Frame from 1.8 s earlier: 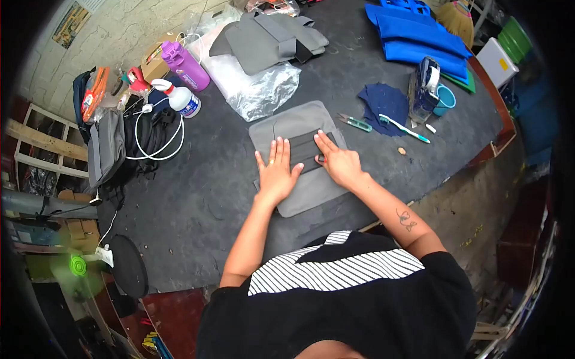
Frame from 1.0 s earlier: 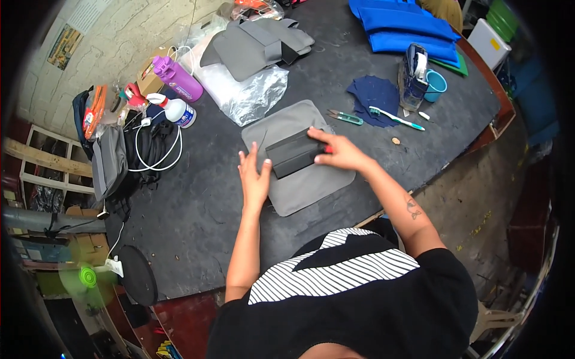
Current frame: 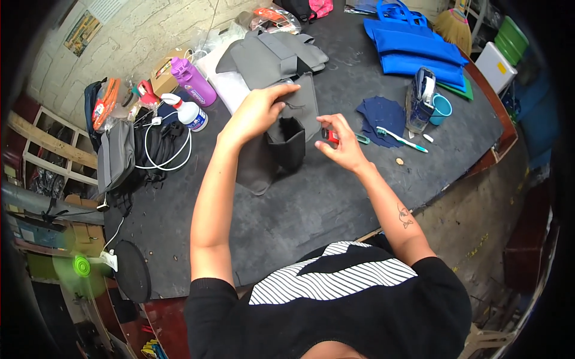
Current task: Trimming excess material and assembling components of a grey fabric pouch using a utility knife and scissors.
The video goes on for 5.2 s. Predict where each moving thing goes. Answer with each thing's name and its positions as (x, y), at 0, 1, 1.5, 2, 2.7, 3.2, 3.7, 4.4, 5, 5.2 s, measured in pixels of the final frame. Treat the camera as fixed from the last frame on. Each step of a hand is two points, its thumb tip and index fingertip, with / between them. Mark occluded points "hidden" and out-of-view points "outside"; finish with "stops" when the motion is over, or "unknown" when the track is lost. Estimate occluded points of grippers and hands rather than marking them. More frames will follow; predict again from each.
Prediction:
grey fabric pouch panel with dark pocket: (280, 136) (263, 141) (289, 113) (289, 111) (290, 112) (290, 115) (302, 140) (303, 142) (301, 150) (300, 150)
red lighter: (331, 136) (321, 134) (353, 138) stops
green thread snips: (361, 138) (361, 138) (361, 138) (361, 138) hidden hidden (358, 136) (376, 137) (326, 171) (322, 171)
left hand: (282, 104)/(298, 84) (251, 118)/(245, 118) (300, 141)/(295, 128) (294, 122)/(280, 115) (275, 115)/(276, 114) (301, 138)/(297, 135) (306, 153)/(307, 144) (312, 154)/(310, 157) (304, 166)/(308, 154) (303, 161)/(305, 156)
right hand: (320, 143)/(320, 120) (314, 139)/(319, 127) (335, 110)/(350, 86) (310, 139)/(302, 126) (313, 129)/(308, 120) (317, 143)/(310, 138) (357, 153)/(360, 141) (387, 147)/(385, 138) (325, 181)/(337, 179) (321, 181)/(331, 178)

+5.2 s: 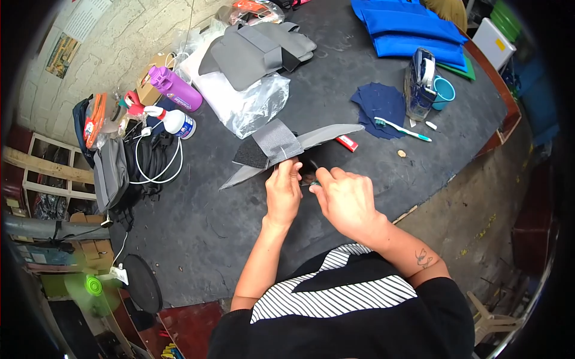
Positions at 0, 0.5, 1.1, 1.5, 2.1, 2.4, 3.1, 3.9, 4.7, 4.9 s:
grey fabric pouch panel with dark pocket: (290, 153) (285, 151) (277, 144) (277, 154) (277, 158) (274, 158) (274, 155) (270, 142) (280, 112) (280, 111)
green thread snips: (313, 183) (314, 173) (302, 162) (295, 171) (285, 182) (287, 178) (283, 175) (288, 149) (296, 129) (304, 122)
left hand: (295, 165)/(296, 160) (281, 163)/(281, 164) (280, 165)/(276, 160) (271, 184)/(272, 168) (269, 180)/(273, 172) (274, 178)/(273, 171) (268, 169)/(271, 171) (255, 159)/(256, 161) (239, 117)/(231, 116) (240, 114)/(230, 111)
right hand: (315, 188)/(325, 185) (316, 179)/(326, 168) (307, 168)/(317, 158) (304, 169)/(309, 158) (297, 183)/(303, 173) (297, 178)/(304, 170) (291, 177)/(299, 169) (294, 157)/(299, 145) (293, 130)/(292, 109) (299, 124)/(304, 111)

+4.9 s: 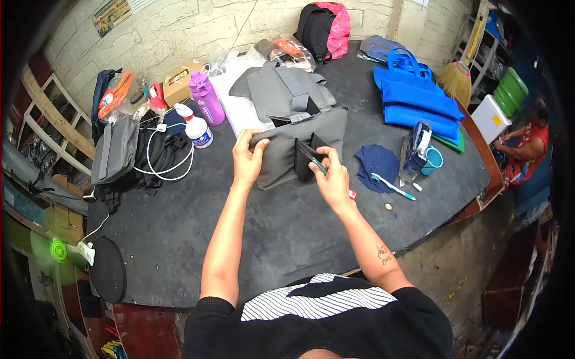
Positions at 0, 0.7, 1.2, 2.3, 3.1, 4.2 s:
green thread snips: (317, 162) (329, 169) (331, 168) (325, 162) (323, 171) (325, 155)
left hand: (267, 140)/(260, 135) (306, 172)/(296, 157) (311, 175)/(299, 157) (309, 176)/(300, 163) (288, 163)/(298, 153) (292, 160)/(285, 142)
right hand: (313, 164)/(320, 153) (321, 163)/(318, 155) (320, 168)/(317, 159) (320, 168)/(311, 155) (313, 182)/(316, 168) (312, 157)/(321, 150)

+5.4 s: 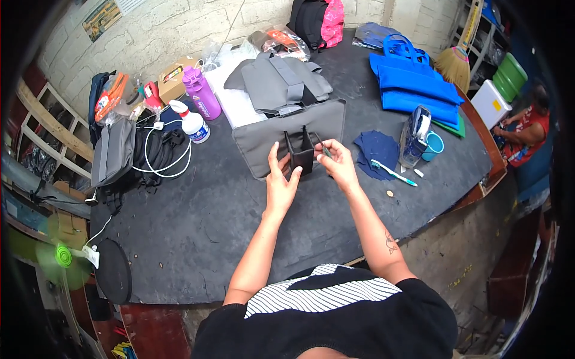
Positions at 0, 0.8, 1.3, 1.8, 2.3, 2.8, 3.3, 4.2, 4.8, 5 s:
green thread snips: (326, 152) (324, 169) (321, 173) (321, 175) (320, 177) (340, 148) (321, 136) (315, 137) hidden hidden
left hand: (300, 168)/(274, 144) (298, 179)/(290, 161) (295, 190)/(288, 163) (300, 185)/(287, 167) (299, 169)/(280, 148) (304, 167)/(300, 154) (302, 149)/(298, 144) (294, 136)/(293, 137) stops
right hand: (316, 155)/(317, 147) (310, 176)/(313, 165) (306, 179)/(312, 164) (307, 179)/(313, 168) (306, 179)/(312, 170) (331, 154)/(334, 144) (308, 139)/(316, 139) (309, 139)/(312, 139) (309, 137)/(311, 136) (310, 135)/(312, 133)

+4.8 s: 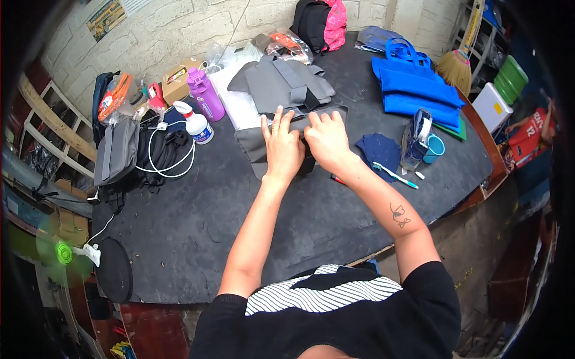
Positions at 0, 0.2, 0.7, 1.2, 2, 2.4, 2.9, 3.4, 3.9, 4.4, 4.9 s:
green thread snips: hidden hidden hidden hidden (355, 158) (364, 173) (340, 187) (311, 184) (332, 175) (324, 183) (347, 177)
left hand: (297, 141)/(296, 141) (296, 140)/(296, 140) (296, 141)/(295, 141) (253, 125)/(246, 122) (252, 168)/(249, 160) (280, 182)/(283, 176) (294, 190)/(290, 176) (291, 178)/(292, 179) (304, 177)/(304, 173) (309, 175)/(308, 174) (302, 174)/(302, 175)
right hand: (312, 138)/(314, 137) (313, 137)/(315, 135) (313, 138)/(314, 135) (332, 123)/(345, 102) (346, 159)/(353, 151) (359, 177)/(368, 166) (333, 189)/(339, 179) (313, 188)/(316, 183) (332, 179)/(335, 175) (326, 186)/(328, 182) (344, 179)/(349, 173)

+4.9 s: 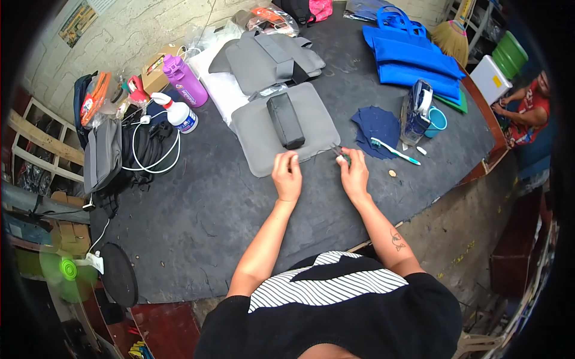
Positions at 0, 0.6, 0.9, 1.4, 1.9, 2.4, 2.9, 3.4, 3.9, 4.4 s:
grey fabric pouch panel with dark pocket: (286, 128) (286, 128) (287, 128) (284, 130) (309, 113) (320, 123) (311, 135) (308, 138) (300, 141) (298, 142)
green thread snips: (343, 155) (347, 156) (355, 155) (363, 165) (365, 153) (368, 138) (338, 154) (340, 150) (320, 126) (324, 131)
left hand: (294, 155)/(295, 156) (318, 149)/(315, 150) (323, 163)/(323, 165) (252, 149)/(230, 142) (317, 136)/(299, 98) (293, 152)/(288, 134) (292, 142)/(270, 114) (299, 120)/(295, 109) (294, 105)/(289, 108) (299, 115)/(291, 115)
right hand: (341, 158)/(345, 150) (345, 161)/(351, 151) (350, 158)/(356, 151) (355, 160)/(361, 157) (326, 166)/(328, 148) (349, 137)/(358, 117) (325, 158)/(325, 142) (322, 155)/(334, 127) (314, 124)/(321, 117) (318, 127)/(326, 123)

